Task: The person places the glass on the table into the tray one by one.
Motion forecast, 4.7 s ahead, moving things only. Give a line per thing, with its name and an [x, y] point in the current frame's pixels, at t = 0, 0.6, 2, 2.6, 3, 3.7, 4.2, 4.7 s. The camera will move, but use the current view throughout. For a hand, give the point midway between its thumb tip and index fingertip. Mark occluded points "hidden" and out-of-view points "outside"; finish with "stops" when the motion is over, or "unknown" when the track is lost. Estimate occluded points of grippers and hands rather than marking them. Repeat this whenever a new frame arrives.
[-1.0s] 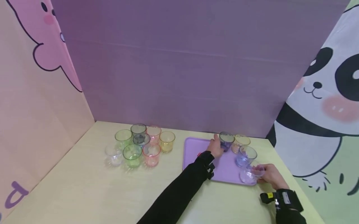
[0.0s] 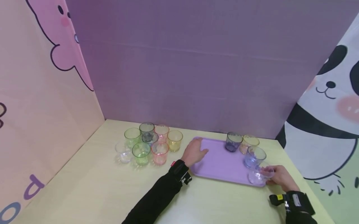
yellow glass: [174, 141] [174, 141] hidden [185, 141] [191, 142] [208, 146] [217, 149] [227, 151]
left hand: [206, 143] [193, 136] [184, 136] [183, 137] [189, 139] [210, 141] [221, 147] [230, 151]

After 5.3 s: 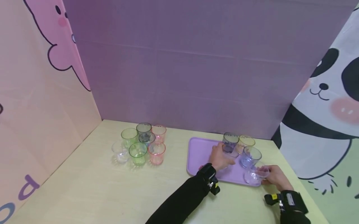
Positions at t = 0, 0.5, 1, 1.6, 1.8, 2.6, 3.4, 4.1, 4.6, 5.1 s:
left hand: [231, 154] [234, 153] [232, 153] [230, 154] [227, 154] [213, 154] [193, 150] [170, 148] [161, 151] [163, 148]

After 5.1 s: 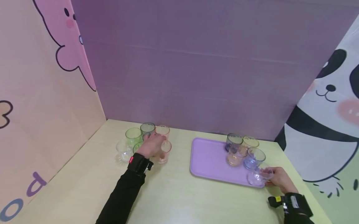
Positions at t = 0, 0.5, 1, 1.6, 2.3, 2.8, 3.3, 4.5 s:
pink glass: [164, 152] [176, 146] [190, 149] [208, 155] [231, 164] [238, 168] [241, 170] [241, 171]
left hand: [166, 148] [179, 143] [192, 144] [212, 152] [234, 166] [240, 167] [242, 169] [234, 170]

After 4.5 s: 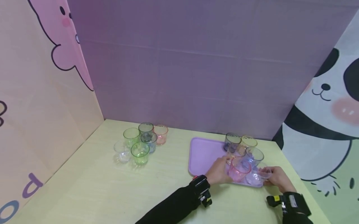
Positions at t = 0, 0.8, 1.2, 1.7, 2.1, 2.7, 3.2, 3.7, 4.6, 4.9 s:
pink glass: [160, 135] [160, 135] [160, 135] hidden hidden hidden [172, 135] [184, 133] [208, 141] [210, 141]
left hand: [233, 169] [203, 145] [181, 130] [170, 126] [168, 127] [170, 127] [173, 128] [188, 131] [211, 139] [212, 139]

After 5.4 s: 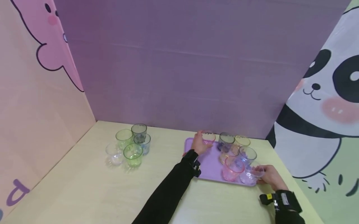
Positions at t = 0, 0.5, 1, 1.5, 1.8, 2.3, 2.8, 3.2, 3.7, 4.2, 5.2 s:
left hand: [209, 138] [211, 137] [211, 137] [210, 138] [209, 140] [205, 141] [198, 144] [194, 146] [190, 149] [181, 150] [173, 149]

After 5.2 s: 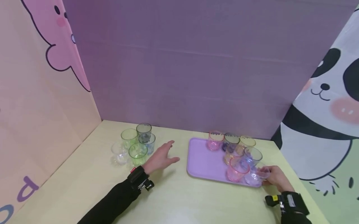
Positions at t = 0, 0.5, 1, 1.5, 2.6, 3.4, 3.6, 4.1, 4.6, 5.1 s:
green glass: [138, 154] [138, 154] [138, 154] [139, 153] [149, 155] [162, 160] [166, 159] [177, 155] [194, 150] [208, 151]
left hand: [177, 149] [175, 154] [163, 151] [148, 150] [149, 154] [164, 160] [169, 161] [180, 157] [199, 148] [212, 148]

